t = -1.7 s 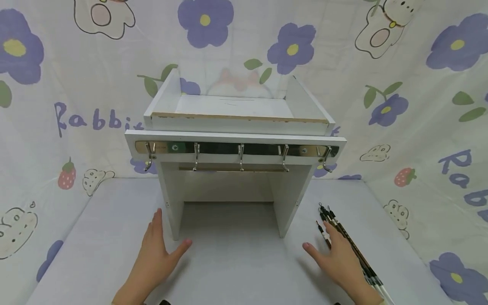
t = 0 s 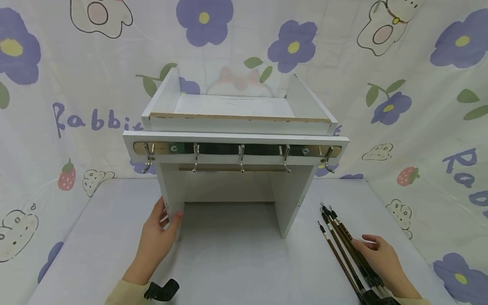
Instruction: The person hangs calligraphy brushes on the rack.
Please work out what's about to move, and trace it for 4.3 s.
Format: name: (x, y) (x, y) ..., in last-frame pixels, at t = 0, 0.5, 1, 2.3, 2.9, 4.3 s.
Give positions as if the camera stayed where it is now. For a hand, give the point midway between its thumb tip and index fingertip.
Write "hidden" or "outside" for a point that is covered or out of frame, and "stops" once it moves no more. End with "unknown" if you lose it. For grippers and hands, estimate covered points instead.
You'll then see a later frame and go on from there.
reddish-brown calligraphy brush: (355, 247) (358, 250) (360, 251) (376, 232) (363, 230) (343, 228)
right hand: (351, 230) (351, 233) (350, 235) (363, 220) (350, 215) (334, 225)

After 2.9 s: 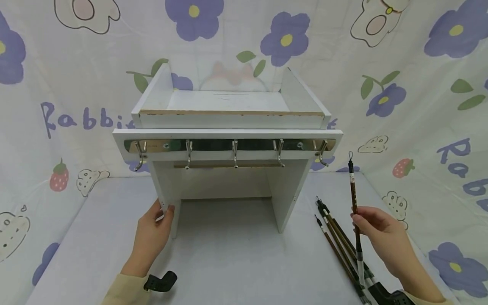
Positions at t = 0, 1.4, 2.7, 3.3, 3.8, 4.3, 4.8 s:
reddish-brown calligraphy brush: (356, 224) (336, 221) (321, 211) (312, 206) (311, 205) (304, 202) (304, 202)
right hand: (346, 208) (329, 219) (316, 208) (307, 203) (306, 202) (313, 200) (331, 209)

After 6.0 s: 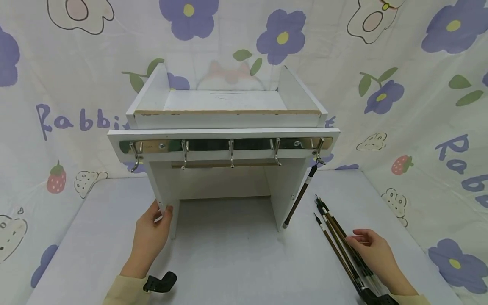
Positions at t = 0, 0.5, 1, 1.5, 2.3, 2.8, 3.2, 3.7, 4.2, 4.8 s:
dark calligraphy brush: (349, 248) (349, 248) (347, 244) (347, 243) (356, 236) (354, 229) (352, 223) (350, 223) (350, 222) (342, 215)
right hand: (343, 226) (342, 228) (340, 230) (340, 231) (346, 225) (344, 217) (344, 214) (341, 212) (342, 210) (335, 209)

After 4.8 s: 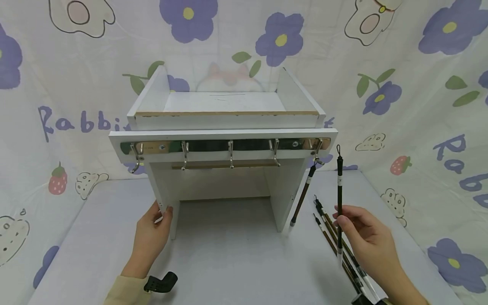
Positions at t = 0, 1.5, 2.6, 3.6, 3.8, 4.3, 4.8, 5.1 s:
dark calligraphy brush: (340, 214) (304, 216) (308, 211) (307, 212) (307, 212) (310, 213) (311, 213) (305, 214)
right hand: (333, 209) (305, 214) (307, 210) (306, 210) (306, 211) (308, 212) (309, 212) (304, 213)

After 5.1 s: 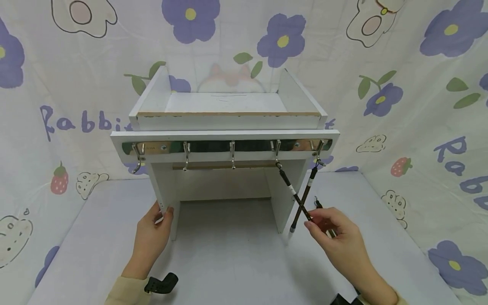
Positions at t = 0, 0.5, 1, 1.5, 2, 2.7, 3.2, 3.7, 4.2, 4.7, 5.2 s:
dark calligraphy brush: (307, 215) (295, 218) (281, 216) (277, 211) (272, 205) stops
right hand: (306, 214) (293, 217) (280, 216) (276, 212) (281, 215) (313, 220) (330, 222) (337, 227) stops

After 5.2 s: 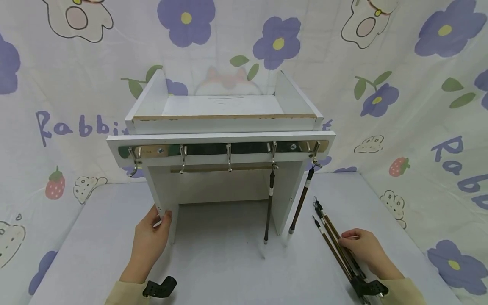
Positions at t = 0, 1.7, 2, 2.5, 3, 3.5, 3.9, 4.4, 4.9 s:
golden-brown patterned calligraphy brush: (341, 241) (348, 209) (344, 209) (328, 210) (306, 217) (290, 223) (280, 226) stops
right hand: (336, 231) (339, 205) (336, 206) (322, 210) (304, 217) (289, 221) (278, 222) stops

